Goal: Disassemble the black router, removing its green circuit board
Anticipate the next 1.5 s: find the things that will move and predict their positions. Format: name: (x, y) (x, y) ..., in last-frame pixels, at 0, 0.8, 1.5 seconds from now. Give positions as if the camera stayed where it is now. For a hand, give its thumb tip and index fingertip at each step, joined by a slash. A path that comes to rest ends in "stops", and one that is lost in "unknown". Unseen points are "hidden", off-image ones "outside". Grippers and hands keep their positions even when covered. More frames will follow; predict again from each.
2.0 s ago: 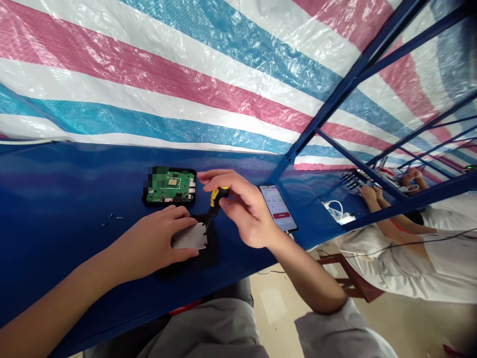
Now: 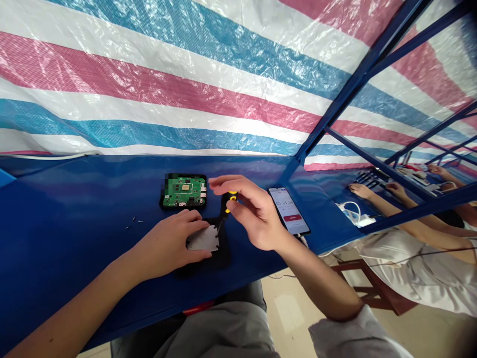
right hand: (227, 202)/(214, 198) (219, 209)/(213, 204) (227, 205)/(216, 204)

